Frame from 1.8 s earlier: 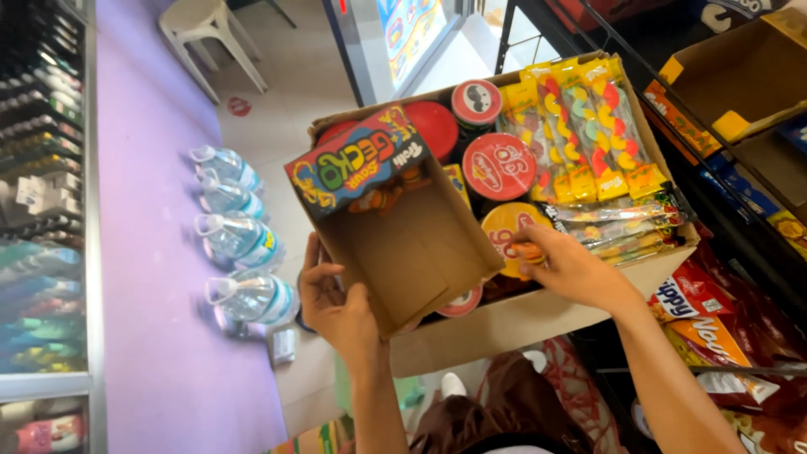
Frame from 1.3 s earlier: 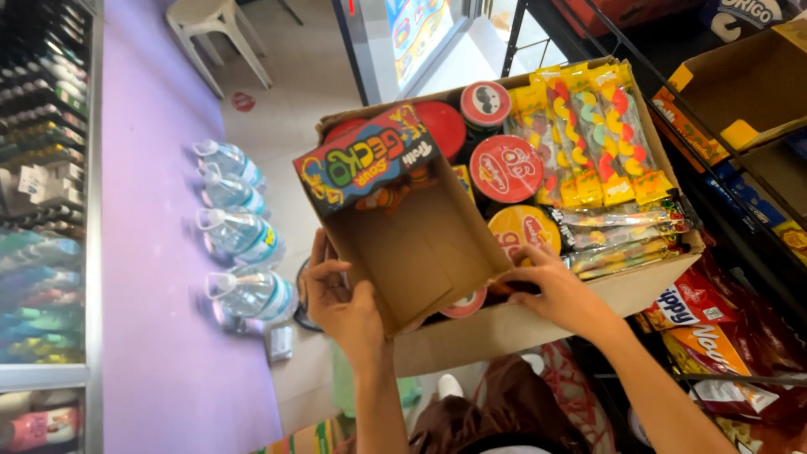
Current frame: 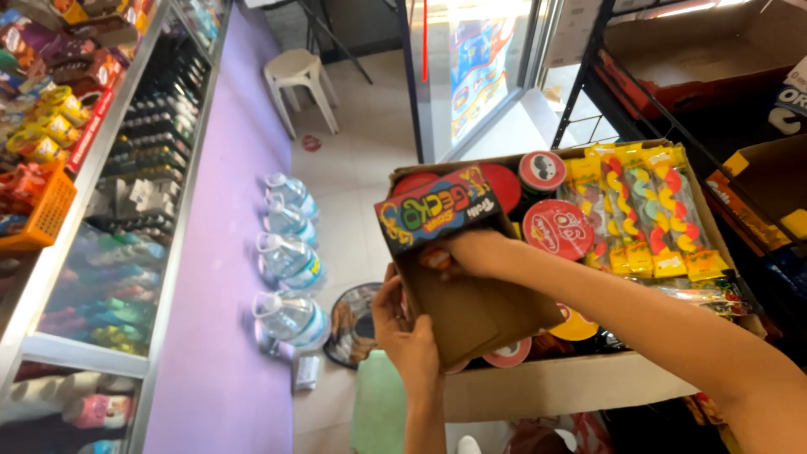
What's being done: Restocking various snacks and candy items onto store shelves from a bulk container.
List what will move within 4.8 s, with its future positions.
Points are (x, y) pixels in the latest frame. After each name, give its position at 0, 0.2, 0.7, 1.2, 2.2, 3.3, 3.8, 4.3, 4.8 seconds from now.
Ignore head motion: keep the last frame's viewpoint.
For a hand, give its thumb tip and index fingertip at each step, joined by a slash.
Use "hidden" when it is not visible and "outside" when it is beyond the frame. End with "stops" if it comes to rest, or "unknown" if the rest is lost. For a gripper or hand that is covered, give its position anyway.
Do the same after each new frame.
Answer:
Trolli Sour Gecko display box: (467, 267) (467, 269) (460, 264) (459, 257) (460, 252) (457, 258) stops
bunch of orange wrapped candies: (439, 262) (442, 266) (466, 291) (627, 255) (563, 345) (565, 343) (562, 344) (555, 343) (554, 347)
right hand: (445, 277)/(431, 250) (458, 281)/(433, 257) (483, 299)/(449, 278) (654, 283)/(635, 234) (547, 361)/(541, 343) (588, 341)/(592, 332) (586, 354)/(582, 340) (570, 364)/(563, 344) (535, 373)/(534, 347)

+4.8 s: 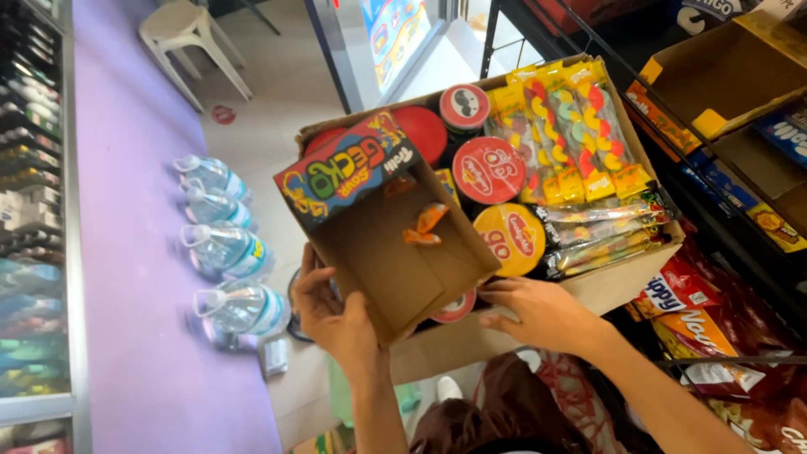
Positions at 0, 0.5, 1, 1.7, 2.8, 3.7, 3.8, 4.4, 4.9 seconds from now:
few orange wrapped candies: (426, 226) (426, 226) (410, 220) (396, 215) (514, 293) (492, 290) stops
right hand: (485, 321)/(483, 294) (514, 288)/(513, 268) (433, 239)/(401, 207) (420, 240)/(411, 234) (525, 310)/(507, 301) (504, 307)/(499, 296) (498, 305)/(484, 294) (524, 301)/(505, 287) (513, 312)/(505, 289)

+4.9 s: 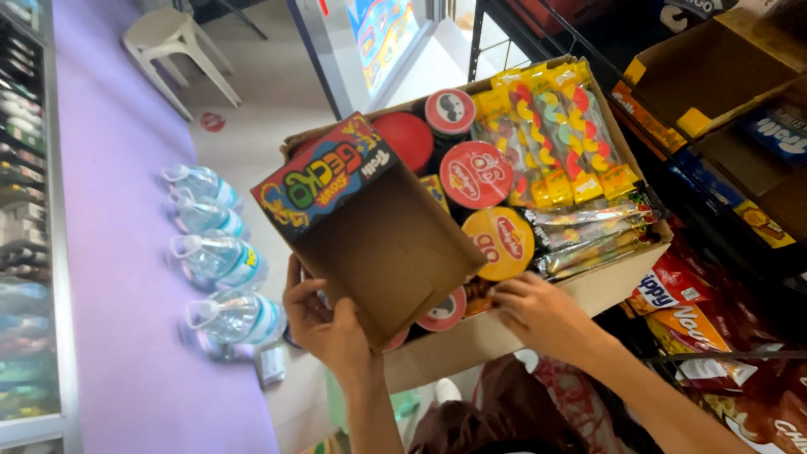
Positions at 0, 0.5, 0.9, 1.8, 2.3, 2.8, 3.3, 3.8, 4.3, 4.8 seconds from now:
Trolli Sour Gecko display box: (366, 230) (383, 224) (543, 167) outside outside outside outside stops
left hand: (350, 300)/(322, 283) (354, 304)/(314, 280) (476, 209)/(471, 168) outside outside outside (688, 10)/outside (792, 47)/outside (780, 55)/(795, 46) (766, 76)/outside
right hand: (502, 316)/(494, 293) (509, 283)/(505, 270) (614, 221)/(612, 155) outside outside (646, 32)/(664, 11) outside outside outside outside

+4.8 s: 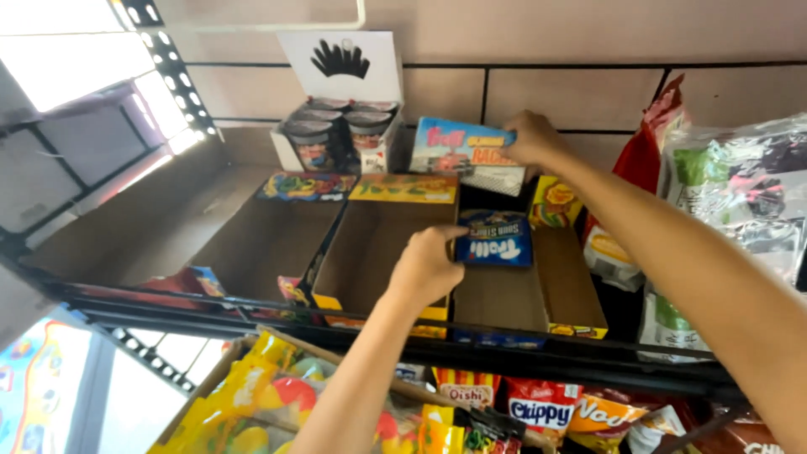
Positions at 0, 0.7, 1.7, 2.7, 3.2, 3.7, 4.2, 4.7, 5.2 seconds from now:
Trolli Gummi Racers display box: (469, 154) (459, 198) outside hidden hidden hidden hidden hidden hidden
left hand: (455, 264)/(464, 228) (330, 186)/(393, 218) unknown
right hand: (501, 156)/(503, 145) (559, 239)/(546, 224) outside unknown

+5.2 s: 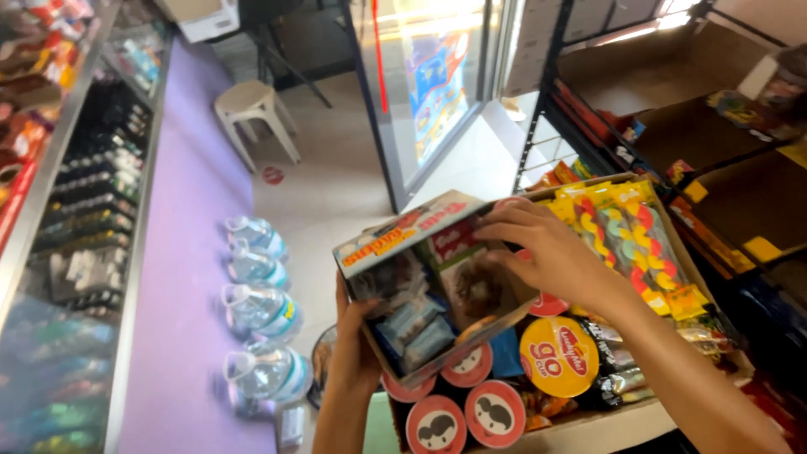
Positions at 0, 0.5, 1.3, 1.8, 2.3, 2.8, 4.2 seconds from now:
Trolli Gummi Racers display box: (435, 290) (618, 293) (574, 305) (465, 320) (501, 339) (475, 337) (423, 304)
clear pack with brown ring gummy: (479, 290) (494, 306) (518, 334) stops
clear pack with dark ring gummy: (393, 280) (393, 280) (393, 280) (393, 280) (393, 280) (393, 280) (395, 345)
bunch of blue candy packets: (416, 332) (604, 325) (674, 290) (613, 295) (476, 381) (494, 325) (502, 399)
left hand: (372, 305)/(349, 261) (557, 278)/(529, 231) (505, 313)/(462, 262) (403, 358)/(355, 313) (432, 366)/(402, 307) (403, 350)/(367, 310) (381, 325)/(336, 293)
right hand: (489, 261)/(479, 236) (617, 354)/(595, 315) (633, 300)/(613, 237) (575, 281)/(565, 239) (482, 384)/(460, 349) (481, 301)/(469, 264) (445, 317)/(426, 288)

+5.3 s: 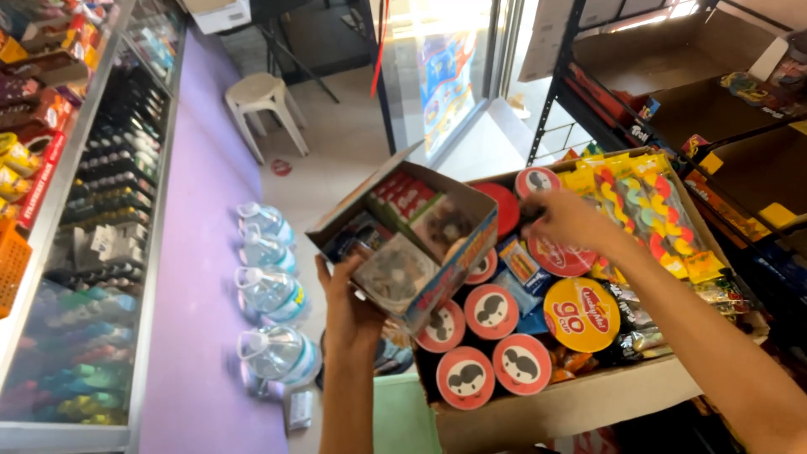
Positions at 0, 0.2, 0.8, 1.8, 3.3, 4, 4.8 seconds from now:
Trolli Gummi Racers display box: (406, 240) (422, 249) (457, 255) (470, 248) (429, 244) (398, 245) (444, 243)
clear pack with dark ring gummy: (396, 272) (396, 272) (419, 250) (408, 253) (391, 271) stops
blue hot dog gummy packet: (465, 314) (465, 314) (465, 314) (465, 314) (451, 300) (416, 308) hidden
left hand: (353, 262)/(323, 248) (370, 266)/(333, 253) (401, 271)/(369, 252) (416, 274)/(387, 245) (377, 276)/(348, 248) (357, 279)/(321, 254) (405, 279)/(366, 244)
right hand: (525, 231)/(526, 208) (522, 182)/(525, 173) (425, 250)/(405, 220) (426, 278)/(408, 245) (440, 298)/(430, 300) (518, 198)/(513, 189) (461, 305)/(414, 282)

